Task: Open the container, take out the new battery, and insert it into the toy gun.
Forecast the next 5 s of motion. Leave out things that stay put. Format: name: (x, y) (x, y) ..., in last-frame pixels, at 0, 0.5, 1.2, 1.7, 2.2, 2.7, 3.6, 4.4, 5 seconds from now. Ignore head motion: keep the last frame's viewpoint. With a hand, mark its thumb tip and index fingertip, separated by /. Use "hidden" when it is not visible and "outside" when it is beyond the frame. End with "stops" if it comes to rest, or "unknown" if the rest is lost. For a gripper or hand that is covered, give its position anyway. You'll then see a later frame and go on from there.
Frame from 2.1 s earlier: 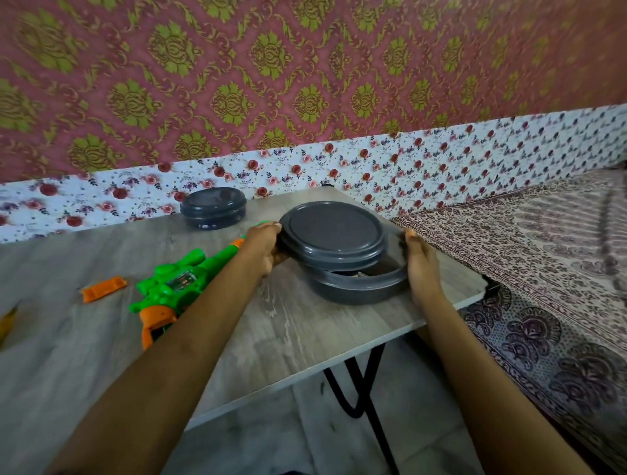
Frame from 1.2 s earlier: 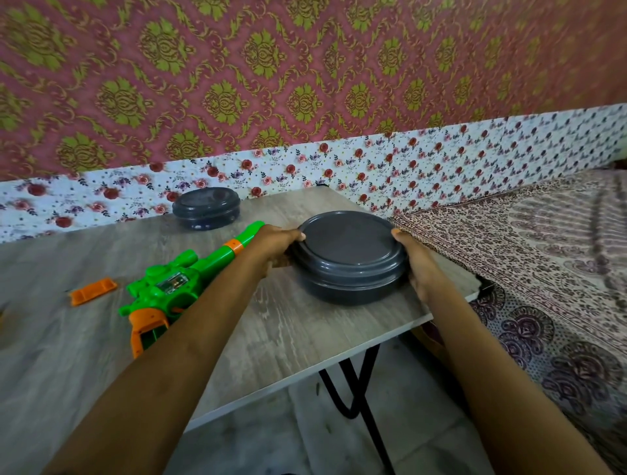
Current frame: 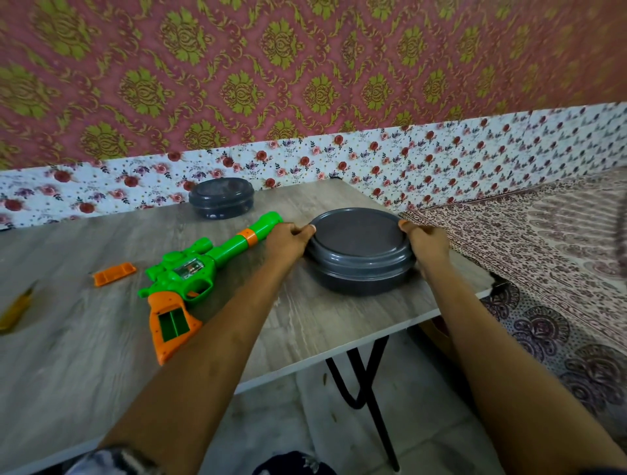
large dark grey container base: (361, 274) (356, 273) (329, 194) (324, 187) stops
large dark grey lid: (359, 235) (357, 233) (329, 172) stops
small translucent container base: (222, 206) (222, 206) (222, 206) (222, 206) (226, 206) (226, 207) (360, 266) (388, 279) (376, 278)
small dark grey lid: (221, 190) (221, 190) (221, 190) (221, 190) (226, 188) (222, 187) (359, 233) (386, 244) (389, 245)
left hand: (313, 225)/(306, 243) (338, 262)/(340, 246) (317, 196)/(319, 175) (312, 191)/(315, 169) (212, 185)/(203, 178) (212, 190)/(202, 190) (336, 241)/(329, 234) (376, 283)/(378, 249) (380, 269)/(374, 256)
right hand: (399, 218)/(403, 233) (373, 281)/(382, 242) (342, 193)/(349, 172) (335, 189)/(344, 166) (271, 183)/(277, 193) (236, 186)/(245, 193) (387, 236)/(390, 252) (362, 301)/(427, 243) (363, 296)/(429, 240)

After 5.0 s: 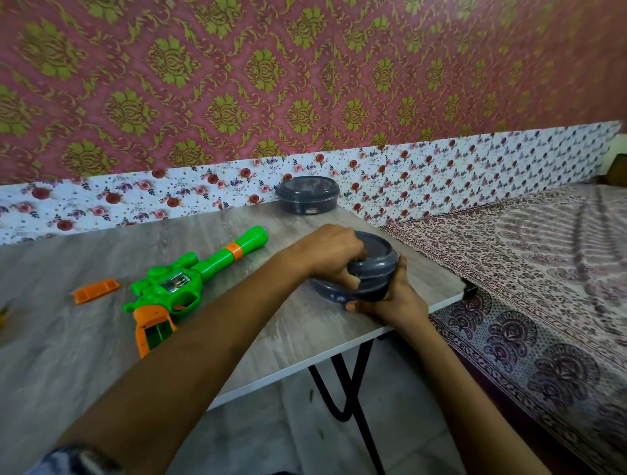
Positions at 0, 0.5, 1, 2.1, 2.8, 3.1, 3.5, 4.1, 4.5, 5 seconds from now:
small translucent container base: (358, 286) (351, 269) stops
small dark grey lid: (368, 253) (306, 201) (316, 229) (327, 231) stops
purple AA battery: hidden (317, 267) (317, 267) hidden (321, 231) (313, 243) (310, 242) (251, 221) (162, 244) (188, 258)
purple AA battery: hidden (343, 257) (343, 257) (343, 257) (343, 257) (336, 253) (338, 254) (294, 220) (211, 240) (217, 241)
purple AA battery: hidden (345, 297) (345, 297) hidden (354, 241) (344, 239) (329, 235) (301, 229) (207, 257) (214, 263)
left hand: (361, 276)/(355, 264) (293, 194)/(291, 199) (299, 239)/(291, 237) (327, 269)/(321, 252) (321, 238)/(317, 234) (309, 249)/(308, 245) (308, 248)/(305, 245) (246, 227)/(248, 212) (159, 239)/(158, 232) (171, 253)/(175, 249)
right hand: (346, 303)/(406, 249) (372, 252)/(409, 234) (379, 250)/(386, 238) (341, 281)/(340, 279) (352, 253)/(352, 243) (339, 252)/(340, 245) (341, 252)/(340, 251) (285, 211)/(283, 216) (190, 242)/(183, 244) (188, 241)/(190, 246)

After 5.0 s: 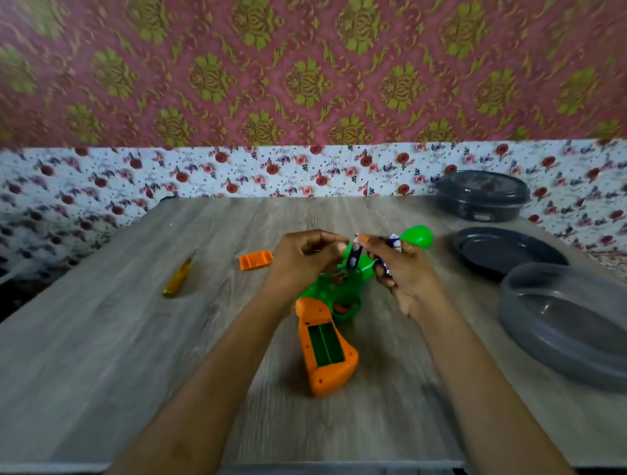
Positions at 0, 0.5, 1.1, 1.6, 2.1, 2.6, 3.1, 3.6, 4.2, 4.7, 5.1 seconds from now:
green and orange toy gun: (338, 287) (334, 279) (330, 259) (285, 217) (293, 225) (282, 225) (286, 229) (285, 233) (297, 229) stops
purple AA battery: (354, 255) (361, 254) (356, 256) (359, 248) (319, 257) (318, 263) (317, 266) (305, 264) hidden hidden hidden
purple AA battery: (394, 243) (400, 254) (388, 256) (394, 252) (361, 257) (353, 266) (360, 260) (333, 234) (374, 262) (376, 260) (372, 257)
left hand: (340, 246)/(347, 243) (337, 284)/(299, 262) (318, 253)/(313, 251) (279, 224)/(289, 221) (287, 230)/(292, 229) (282, 229)/(280, 227) (286, 232)/(287, 234) (279, 236)/(295, 230) (290, 232)/(304, 220) (290, 235)/(301, 225) (291, 234)/(299, 228)
right hand: (360, 235)/(363, 242) (370, 242)/(371, 249) (365, 244)/(361, 253) (371, 239)/(365, 223) (330, 251)/(330, 241) (321, 266)/(322, 255) (325, 266)/(321, 259) (307, 264)/(311, 246) (373, 247)/(352, 256) (368, 246)/(366, 252) (366, 241)/(363, 249)

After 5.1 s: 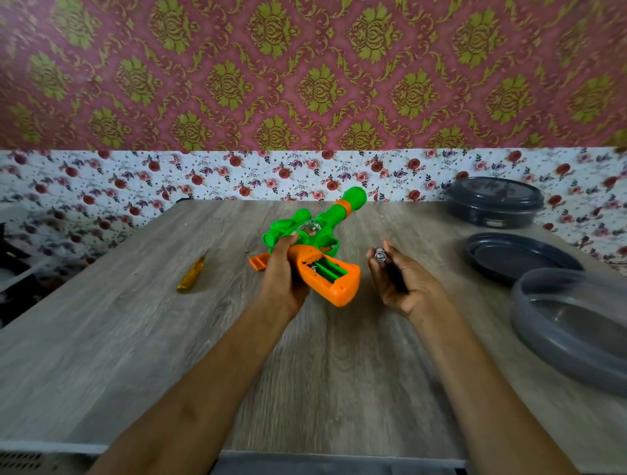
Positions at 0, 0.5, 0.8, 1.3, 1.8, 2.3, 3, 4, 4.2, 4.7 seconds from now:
purple AA battery: (382, 258) (365, 245) (327, 245) (329, 274) (323, 280) (319, 295) (321, 291) hidden hidden hidden
purple AA battery: (396, 277) (384, 269) (379, 247) (367, 262) (368, 271) (356, 287) (382, 260) (325, 269) (326, 271) (323, 282)
left hand: (303, 233)/(310, 228) (302, 233)/(308, 230) (300, 235)/(310, 234) (304, 236)/(313, 233) (304, 238)/(313, 239) (305, 244)/(303, 248) (297, 241)/(295, 249) (306, 238)/(304, 241) (299, 236)/(296, 242) (300, 236)/(297, 238)
right hand: (377, 241)/(374, 249) (370, 252)/(366, 244) (341, 243)/(344, 240) (325, 260)/(333, 263) (329, 281)/(324, 271) (326, 304)/(335, 276) (363, 265)/(378, 242) (321, 259)/(323, 245) (320, 262)/(322, 251) (317, 272)/(320, 268)

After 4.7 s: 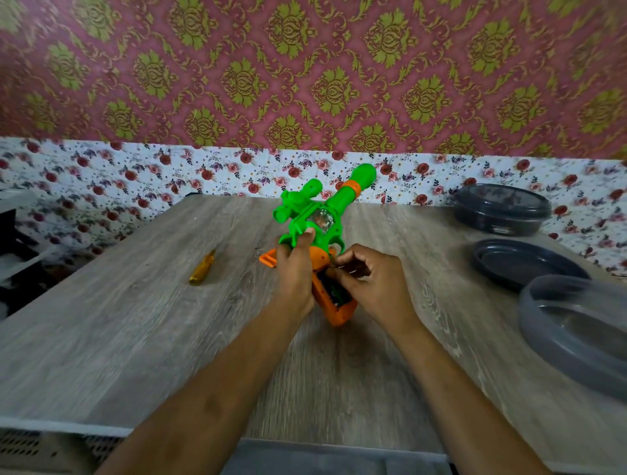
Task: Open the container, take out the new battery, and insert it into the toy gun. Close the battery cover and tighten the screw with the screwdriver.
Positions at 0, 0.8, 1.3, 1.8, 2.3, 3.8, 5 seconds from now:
green and orange toy gun: (320, 220) (314, 219) (362, 231) (377, 227) (382, 229) (384, 224) (373, 222)
orange battery cover: (268, 259) (268, 259) (268, 259) (283, 253) (295, 254) (326, 279) (339, 289)
purple AA battery: hidden (321, 286) (332, 301) (346, 295) (342, 291) (344, 281) hidden
purple AA battery: (335, 279) (330, 283) (342, 300) (357, 295) (353, 291) (352, 282) hidden
left hand: (313, 233)/(310, 235) (307, 227)/(302, 232) (343, 233)/(344, 232) (284, 255)/(276, 243) (282, 248)/(281, 262) (322, 275)/(320, 248) (337, 284)/(331, 267)
right hand: (329, 269)/(332, 265) (354, 252)/(361, 259) (349, 247)/(339, 253) (359, 248)/(363, 241) (357, 252)/(365, 242) (352, 253)/(374, 239) (345, 254)/(361, 239)

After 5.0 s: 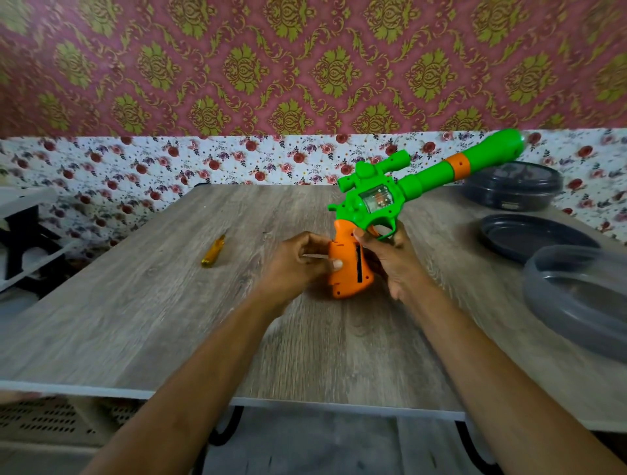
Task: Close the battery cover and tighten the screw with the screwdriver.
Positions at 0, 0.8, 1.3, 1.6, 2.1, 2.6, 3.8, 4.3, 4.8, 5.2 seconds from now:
green and orange toy gun: (376, 200) (364, 185) (369, 196) (365, 209) stops
tiny metal screw: hidden hidden (264, 233) hidden hidden hidden (325, 252) (328, 256) stops
left hand: (342, 261)/(335, 244) (336, 256)/(336, 245) (296, 245)/(302, 248) (260, 229)/(258, 222) (255, 227)/(262, 231) (264, 229)/(263, 232) (325, 248)/(325, 257) (327, 254)/(326, 261) stops
right hand: (349, 232)/(365, 217) (343, 239)/(353, 209) (346, 246)/(362, 218) (341, 246)/(354, 231) (342, 246)/(353, 231) (341, 245)/(353, 232) (341, 245)/(349, 232) stops

